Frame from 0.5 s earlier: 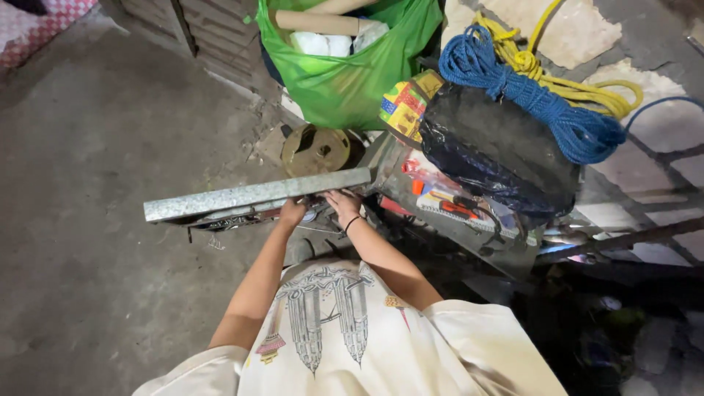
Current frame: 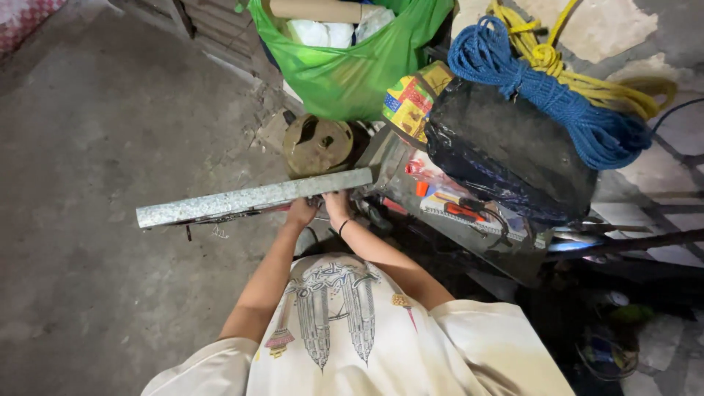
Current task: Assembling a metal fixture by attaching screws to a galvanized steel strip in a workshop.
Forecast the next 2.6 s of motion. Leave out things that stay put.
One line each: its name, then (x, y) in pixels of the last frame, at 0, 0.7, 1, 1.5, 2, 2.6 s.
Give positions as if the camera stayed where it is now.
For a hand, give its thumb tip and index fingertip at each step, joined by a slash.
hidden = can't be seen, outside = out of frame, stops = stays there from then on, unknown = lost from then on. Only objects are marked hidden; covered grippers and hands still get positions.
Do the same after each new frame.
left hand: (318, 195)/(313, 190) (309, 209)/(308, 199) (344, 242)/(355, 220) (368, 357)/(391, 343) outside outside
right hand: (326, 186)/(326, 180) (322, 200)/(342, 182) (346, 241)/(374, 219) (392, 379)/(426, 393) outside outside

